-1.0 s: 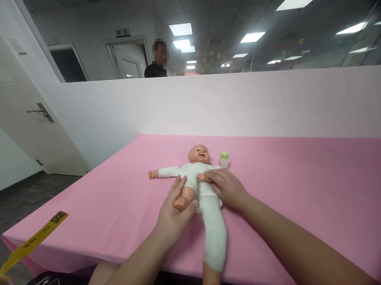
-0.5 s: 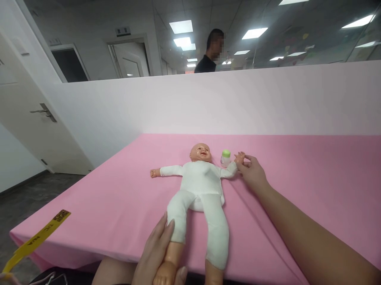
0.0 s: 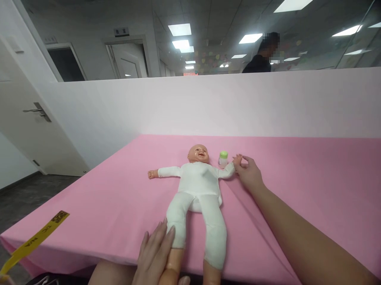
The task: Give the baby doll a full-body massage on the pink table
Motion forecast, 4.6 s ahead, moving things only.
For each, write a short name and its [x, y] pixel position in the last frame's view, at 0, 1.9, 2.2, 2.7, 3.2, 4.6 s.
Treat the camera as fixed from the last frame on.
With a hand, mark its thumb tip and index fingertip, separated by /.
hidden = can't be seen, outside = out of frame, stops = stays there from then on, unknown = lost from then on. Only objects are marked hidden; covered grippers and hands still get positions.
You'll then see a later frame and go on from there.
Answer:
left hand: [182, 264]/[173, 224] [171, 257]/[166, 219] [180, 216]/[173, 188] [188, 187]/[183, 169] [170, 226]/[163, 199] [193, 191]/[186, 172]
right hand: [235, 163]/[243, 157] [234, 163]/[240, 159] [218, 171]/[220, 160] [211, 178]/[206, 174] [231, 165]/[240, 156] [213, 179]/[207, 172]

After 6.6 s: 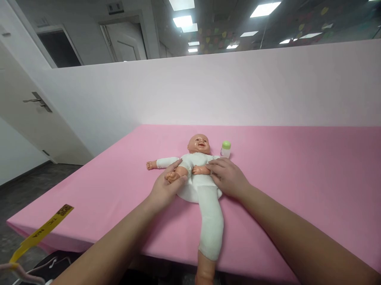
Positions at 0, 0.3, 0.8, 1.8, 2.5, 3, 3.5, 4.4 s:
left hand: [186, 176]/[180, 160] [181, 195]/[177, 170] [162, 252]/[162, 219] [160, 164]/[154, 150] [160, 164]/[154, 160] [161, 158]/[158, 150] [166, 154]/[162, 151] [198, 165]/[205, 157]
right hand: [214, 172]/[205, 168] [215, 169]/[212, 163] [239, 155]/[242, 154] [236, 242]/[224, 214] [203, 282]/[208, 235] unknown

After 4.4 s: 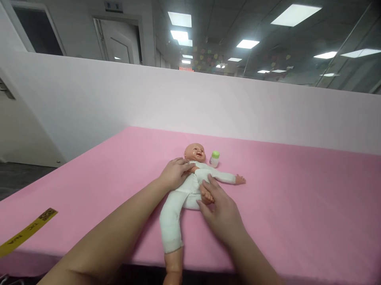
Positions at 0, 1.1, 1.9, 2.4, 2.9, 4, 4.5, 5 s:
baby doll in white bodysuit: [192, 188] [184, 186] stops
left hand: [190, 172]/[196, 164] [162, 153]/[158, 152] [180, 167]/[185, 159] unknown
right hand: [203, 200]/[203, 182] [208, 265]/[198, 244] [198, 200]/[193, 184] [207, 269]/[200, 243] [210, 274]/[198, 246] [201, 221]/[196, 204] [214, 280]/[198, 251] [206, 264]/[203, 238]

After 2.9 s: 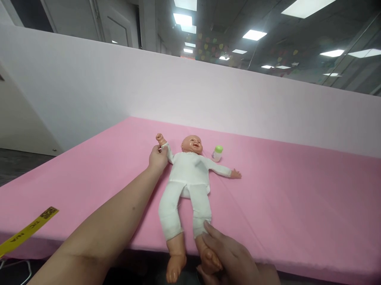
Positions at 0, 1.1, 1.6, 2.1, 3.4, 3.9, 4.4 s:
right hand: [213, 261]/[202, 236] [206, 213]/[202, 197] [216, 266]/[202, 240] [209, 252]/[207, 229] [218, 255]/[214, 231] [211, 258]/[210, 232] [211, 206]/[210, 187]

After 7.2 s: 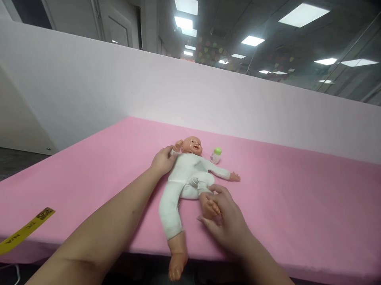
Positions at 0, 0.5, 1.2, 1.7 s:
left hand: [177, 154]/[176, 149] [161, 148]/[161, 150] [180, 160]/[186, 152] [181, 159]/[184, 149]
right hand: [205, 215]/[205, 197] [206, 261]/[202, 239] [204, 202]/[203, 189] [202, 197]/[204, 182]

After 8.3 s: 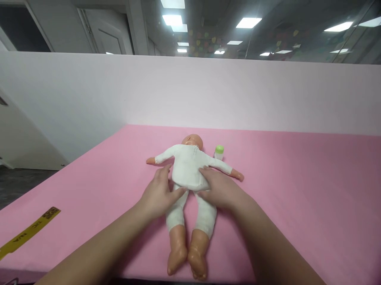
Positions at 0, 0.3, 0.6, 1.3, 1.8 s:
left hand: [185, 188]/[177, 167] [190, 198]/[194, 190] [195, 190]/[186, 193] [184, 180]/[190, 172] [185, 180]/[183, 187]

